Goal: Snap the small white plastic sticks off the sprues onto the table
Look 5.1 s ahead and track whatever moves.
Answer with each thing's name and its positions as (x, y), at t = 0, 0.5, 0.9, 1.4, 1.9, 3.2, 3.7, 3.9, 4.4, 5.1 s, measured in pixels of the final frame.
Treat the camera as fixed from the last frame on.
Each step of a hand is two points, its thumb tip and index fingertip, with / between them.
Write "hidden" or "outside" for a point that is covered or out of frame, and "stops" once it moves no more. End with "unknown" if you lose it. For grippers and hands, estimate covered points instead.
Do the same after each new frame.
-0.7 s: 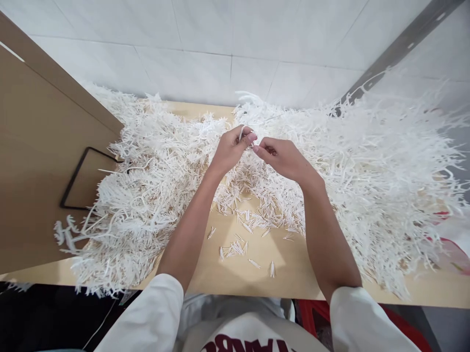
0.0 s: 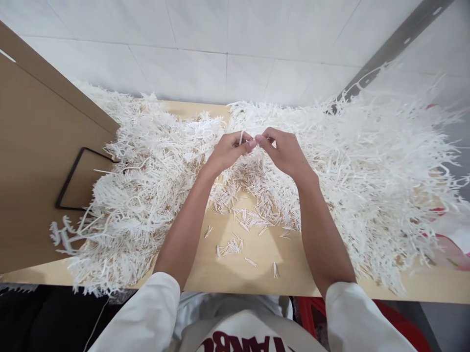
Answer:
white branched plastic sprue: (248, 139) (248, 141) (248, 140) (249, 141) (250, 145) (247, 143) (251, 147) (251, 148) (241, 144) (244, 147)
left hand: (261, 143)/(255, 148) (261, 146)/(253, 150) (249, 137)/(245, 139) (248, 124)/(243, 130) (258, 139)/(246, 145) (254, 145)/(251, 146) (255, 151)/(251, 155) (256, 149)/(251, 154) (246, 145)/(243, 148) (250, 154)/(245, 161)
right hand: (256, 134)/(263, 147) (263, 136)/(260, 141) (260, 140)/(261, 144) (260, 135)/(262, 140) (261, 131)/(261, 135) (254, 142)/(252, 138) (258, 147)/(263, 151) (258, 145)/(264, 151) (263, 137)/(257, 135) (255, 155)/(260, 157)

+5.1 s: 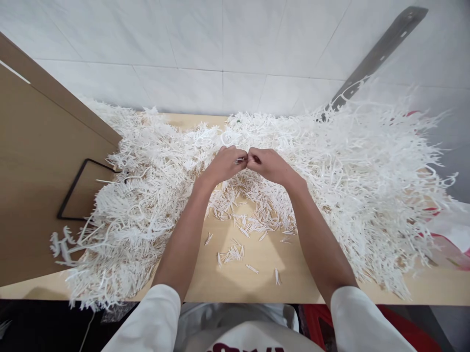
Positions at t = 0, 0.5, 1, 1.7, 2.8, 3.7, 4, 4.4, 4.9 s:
white branched plastic sprue: (241, 154) (247, 155) (242, 153) (246, 155) (238, 141) (229, 144) (245, 149) (244, 151) (250, 157)
left hand: (248, 161)/(243, 168) (250, 158)/(249, 164) (248, 157)/(246, 163) (243, 153)/(246, 163) (248, 139)/(243, 144) (235, 144)/(237, 147) (253, 150)/(253, 152) (252, 151)/(250, 157) (246, 153)/(253, 156)
right hand: (252, 162)/(256, 164) (254, 162)/(261, 167) (247, 151)/(243, 147) (249, 152)/(261, 165) (255, 141)/(253, 129) (237, 163)/(237, 169) (256, 146)/(257, 151) (255, 150)/(260, 163) (260, 162)/(268, 174)

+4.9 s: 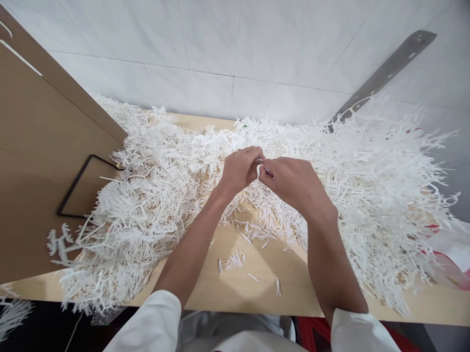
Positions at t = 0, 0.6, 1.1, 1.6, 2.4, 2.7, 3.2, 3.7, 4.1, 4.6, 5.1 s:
white branched plastic sprue: (258, 164) (250, 154) (244, 154) (250, 153) (240, 145) (248, 152) (239, 145) (233, 142) (243, 149) (222, 144) (235, 138)
left hand: (254, 160)/(261, 163) (257, 154)/(255, 158) (248, 153)/(244, 160) (260, 149)/(251, 158) (247, 140)/(240, 152) (261, 149)/(249, 158) (244, 138)/(241, 148) (238, 132)/(238, 144) (251, 139)/(242, 151) (234, 134)/(228, 149) (243, 130)/(239, 144)
right hand: (270, 171)/(276, 182) (263, 153)/(260, 147) (247, 176)/(258, 187) (259, 156)/(259, 157) (252, 163)/(259, 166) (255, 161)/(260, 172) (238, 170)/(249, 170) (227, 182)/(234, 181) (239, 170)/(250, 178) (220, 215)/(236, 225) (252, 158)/(248, 161)

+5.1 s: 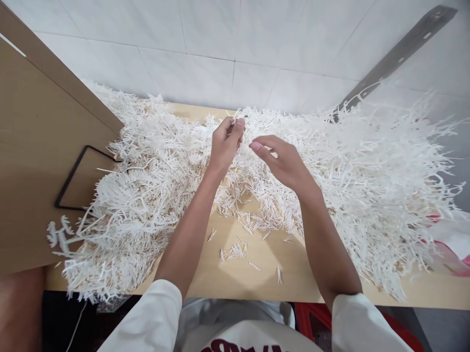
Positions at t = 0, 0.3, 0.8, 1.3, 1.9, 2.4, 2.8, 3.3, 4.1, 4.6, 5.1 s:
white branched plastic sprue: (237, 126) (239, 136) (240, 134) (221, 124) (240, 136) (225, 129) (237, 131) (227, 129) (221, 130) (232, 130) (223, 136)
left hand: (246, 117)/(241, 133) (250, 126)/(242, 139) (251, 121)/(243, 138) (229, 114)/(225, 133) (257, 127)/(244, 144) (232, 116)/(228, 134) (252, 124)/(243, 139) (237, 120)/(232, 136) (234, 120)/(230, 135) (244, 117)/(241, 133) (227, 116)/(229, 133)
right hand: (255, 147)/(251, 151) (232, 181)/(242, 192) (243, 159)/(250, 167) (219, 193)/(234, 199) (242, 175)/(248, 184) (244, 169)/(247, 170) (239, 169)/(252, 178) (233, 173)/(243, 182) (215, 220)/(224, 221) (235, 169)/(244, 182) (242, 253)/(250, 261)

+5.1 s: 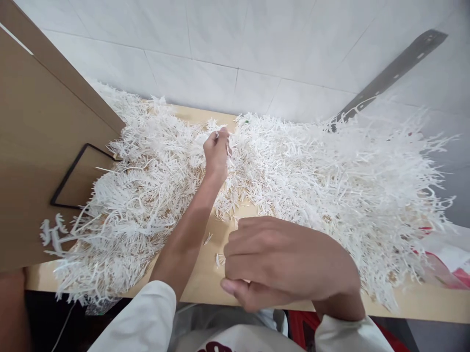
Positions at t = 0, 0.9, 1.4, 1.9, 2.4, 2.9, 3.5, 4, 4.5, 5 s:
white branched plastic sprue: (224, 140) (252, 140) (259, 144) (262, 143) (248, 144) (257, 147) (262, 151) (255, 148) (267, 151) (279, 150)
left hand: (228, 121)/(230, 138) (247, 124)/(246, 124) (276, 152)/(273, 143) (267, 150)/(270, 149) (254, 142)/(253, 147) (267, 148)/(267, 154) (264, 147)/(260, 151) (262, 143)/(261, 153) (254, 128)/(255, 120) (251, 125)/(252, 117)
right hand: (239, 259)/(246, 266) (265, 141)/(266, 137) (277, 138)/(275, 137) (274, 138)/(275, 141) (255, 170)/(246, 171) (268, 143)/(269, 154) (271, 153)/(281, 167) (263, 150)/(259, 150) (281, 145)/(280, 151) (298, 136)/(291, 139)

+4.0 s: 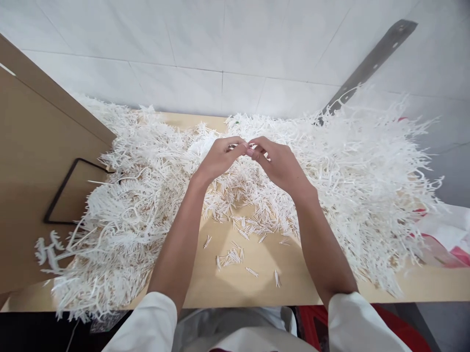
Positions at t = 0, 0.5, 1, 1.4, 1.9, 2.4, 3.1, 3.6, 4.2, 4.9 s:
white branched plastic sprue: (244, 149) (257, 151) (268, 148) (255, 148) (246, 151) (231, 150) (246, 149) (240, 147) (251, 152) (247, 148)
left hand: (249, 143)/(251, 153) (239, 129)/(240, 121) (235, 127)/(236, 119) (268, 150)/(259, 146) (252, 146)/(248, 156) (230, 137)/(230, 146) (256, 144)/(249, 153) (245, 134)/(244, 144) (258, 146)/(254, 154) (253, 142)/(247, 150)
right hand: (251, 150)/(249, 149) (269, 143)/(269, 149) (284, 133)/(278, 137) (265, 142)/(259, 144) (256, 148)/(257, 157) (281, 165)/(280, 178) (251, 159)/(261, 168) (251, 158)/(260, 169) (250, 161)/(256, 170) (252, 169)/(262, 179)

